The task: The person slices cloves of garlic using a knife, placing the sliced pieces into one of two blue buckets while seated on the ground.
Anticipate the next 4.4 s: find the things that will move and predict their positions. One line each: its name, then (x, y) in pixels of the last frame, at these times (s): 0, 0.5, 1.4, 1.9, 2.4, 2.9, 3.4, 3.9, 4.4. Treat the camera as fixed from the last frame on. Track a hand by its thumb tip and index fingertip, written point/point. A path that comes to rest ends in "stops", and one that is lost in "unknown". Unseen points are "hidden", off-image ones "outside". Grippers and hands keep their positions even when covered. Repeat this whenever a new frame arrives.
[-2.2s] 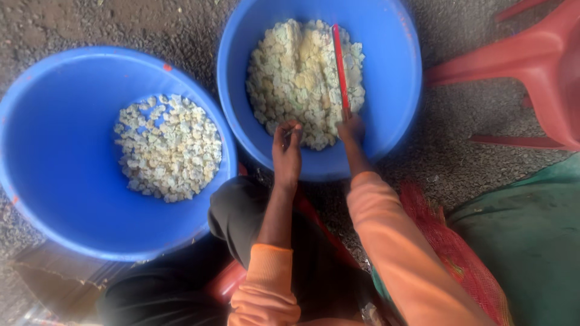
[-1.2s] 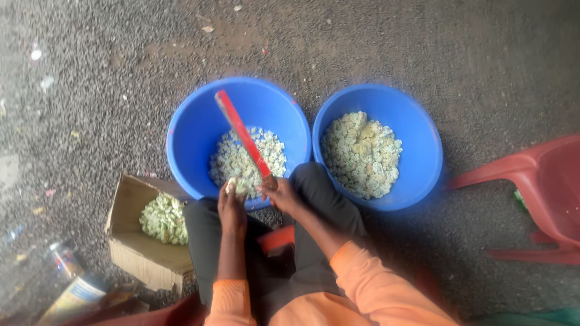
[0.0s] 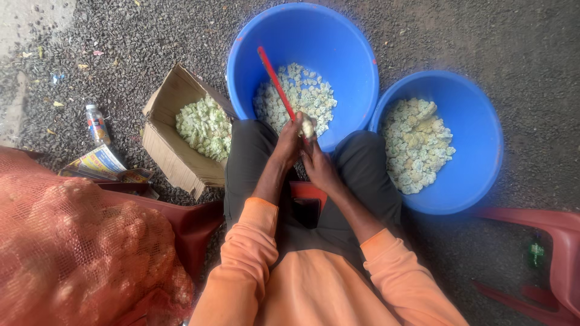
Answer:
long red-bladed knife: (282, 96) (332, 90) (282, 107) (295, 93) (347, 78) (288, 103) (285, 105) (326, 84) (328, 83)
pale garlic pieces: (306, 127) (217, 114) (293, 122) (290, 122) (312, 122) (293, 121) (290, 119) (308, 119) (302, 121)
left hand: (302, 113)/(314, 120) (214, 114)/(212, 107) (289, 109)/(302, 111) (299, 114)/(307, 109) (305, 116)/(312, 107) (280, 107)/(299, 108) (299, 111)/(299, 109) (303, 121)/(311, 109) (304, 114)/(304, 118)
right hand: (305, 153)/(308, 138) (321, 142)/(319, 143) (308, 146)/(315, 143) (307, 143)/(306, 147) (326, 116)/(326, 124) (307, 144)/(314, 143) (300, 144)/(306, 151) (317, 123)/(312, 129) (309, 129)/(309, 126)

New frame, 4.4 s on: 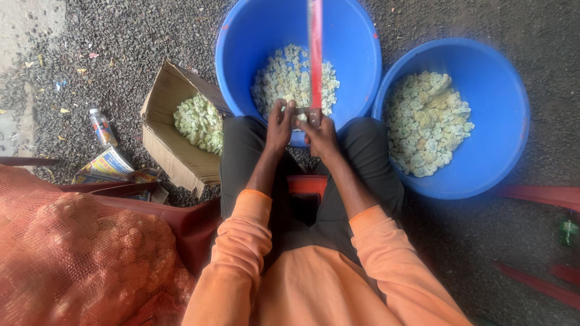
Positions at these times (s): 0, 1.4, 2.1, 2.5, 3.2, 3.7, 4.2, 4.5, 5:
long red-bladed knife: (316, 69) (348, 69) (426, 133) (433, 127) (351, 66) (279, 101) (270, 107) (262, 107) (269, 100)
pale garlic pieces: hidden hidden hidden hidden (290, 109) (283, 114) (283, 117) (280, 119) (281, 113)
left hand: (294, 104)/(295, 108) (251, 95)/(237, 102) (393, 136)/(390, 138) (406, 136)/(404, 137) (289, 109)/(289, 101) (265, 107)/(288, 103) (266, 106)/(293, 114) (271, 103)/(285, 115) (277, 107)/(281, 97)
right hand: (298, 119)/(300, 116) (339, 122)/(331, 119) (405, 157)/(425, 153) (406, 149)/(421, 151) (324, 129)/(332, 128) (299, 144)/(305, 142) (299, 145)/(305, 141) (289, 149)/(294, 145) (285, 149)/(287, 143)

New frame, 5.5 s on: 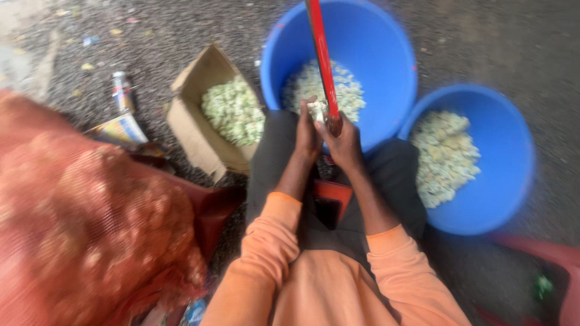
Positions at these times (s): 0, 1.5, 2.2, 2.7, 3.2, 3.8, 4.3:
long red-bladed knife: (325, 69) (330, 106) (349, 83) (337, 95) (363, 93) (415, 95) (340, 97)
pale garlic pieces: (316, 110) (328, 117) (330, 119) (331, 115) (336, 112) (325, 114) (340, 120)
left hand: (306, 106)/(317, 99) (333, 108)/(337, 112) (333, 115)/(330, 111) (338, 107)/(337, 104) (332, 107)/(331, 107) (322, 102)/(328, 104) (328, 106)/(344, 108)
right hand: (316, 123)/(321, 115) (338, 146)/(340, 147) (353, 130)/(359, 127) (347, 135)/(353, 135) (350, 131)/(349, 137) (383, 132)/(381, 131) (349, 139)/(355, 141)

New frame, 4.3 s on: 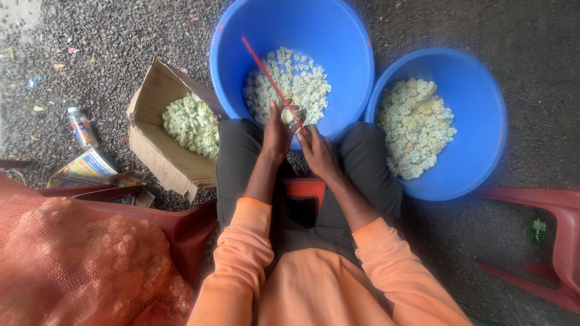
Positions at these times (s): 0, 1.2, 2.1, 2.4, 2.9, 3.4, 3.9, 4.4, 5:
long red-bladed knife: (278, 92) (435, 113) (404, 129) (432, 124) (386, 78) (268, 101) (273, 115) (288, 89) (259, 58)
pale garlic pieces: hidden hidden (388, 153) (376, 143) (339, 114) (281, 115) (288, 126) (287, 119) (270, 112)
left hand: (270, 103)/(290, 101) (391, 117)/(387, 102) (400, 141)/(397, 143) (404, 135)/(403, 129) (334, 113)/(337, 103) (259, 104)/(286, 109) (284, 115)/(288, 117) (280, 115)/(288, 108) (254, 101)/(266, 99)
right hand: (298, 134)/(306, 134) (409, 138)/(410, 141) (388, 149)/(390, 157) (409, 144)/(404, 154) (362, 128)/(366, 127) (298, 143)/(304, 140) (290, 154)/(290, 153) (285, 137)/(287, 130) (276, 112)/(273, 109)

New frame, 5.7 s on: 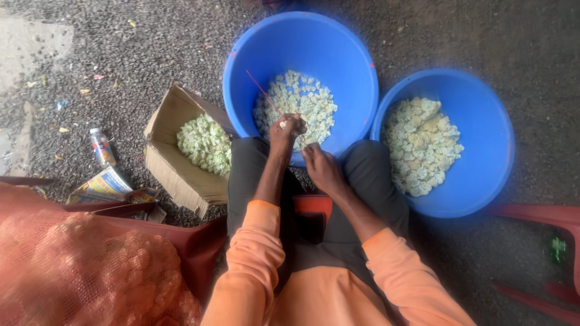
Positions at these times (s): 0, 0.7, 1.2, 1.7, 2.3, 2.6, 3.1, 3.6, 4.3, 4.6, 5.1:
long red-bladed knife: (280, 116) (295, 107) (387, 102) (414, 149) (410, 155) (451, 155) (403, 90) (287, 127) (306, 106) (295, 80) (325, 75)
pale garlic pieces: hidden hidden hidden hidden (400, 169) (414, 169) (346, 127) (301, 145) (305, 137) (296, 125) (297, 114)
left hand: (296, 117)/(300, 118) (283, 121)/(288, 105) (337, 130)/(324, 114) (412, 160)/(405, 156) (410, 165)/(407, 165) (409, 156)/(405, 156) (343, 126)/(343, 117) (290, 128)/(298, 134) (283, 123)/(306, 120) (283, 124)/(300, 117) (302, 118)/(293, 107)
right hand: (302, 152)/(306, 151) (303, 142)/(295, 151) (367, 147)/(362, 140) (405, 175)/(415, 170) (401, 165)/(406, 170) (409, 172)/(409, 175) (381, 148)/(376, 143) (308, 169)/(315, 169) (302, 156)/(308, 155) (290, 137)/(296, 140) (323, 125)/(323, 114)

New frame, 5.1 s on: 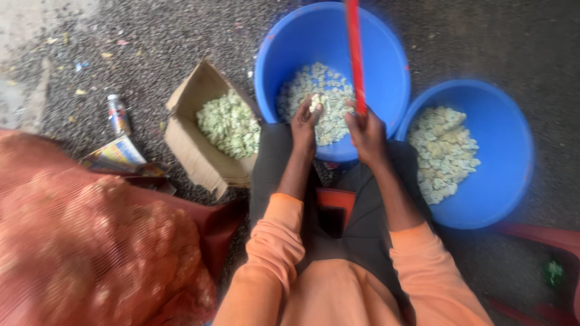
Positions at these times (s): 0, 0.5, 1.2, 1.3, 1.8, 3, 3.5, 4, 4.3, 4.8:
long red-bladed knife: (357, 65) (328, 97) (326, 98) (337, 95) (355, 85) (349, 104) (382, 102) (443, 160) (433, 153) (421, 151)
pale garlic pieces: (315, 103) (320, 112) (318, 113) (325, 115) (327, 126) (328, 112) hidden hidden hidden hidden
left hand: (320, 107)/(312, 95) (313, 106)/(317, 101) (326, 109)/(329, 110) (321, 108)/(327, 108) (320, 121)/(328, 115) (322, 111)/(329, 104) (296, 103)/(303, 96) (438, 153)/(435, 153) (418, 165)/(414, 168) (420, 164)/(419, 166)
right hand: (346, 117)/(346, 105) (337, 143)/(338, 141) (331, 138)/(329, 143) (335, 135)/(329, 141) (339, 131)/(340, 126) (342, 131)/(329, 137) (365, 133)/(357, 128) (422, 176)/(422, 179) (409, 168)/(415, 173) (396, 157)/(400, 164)

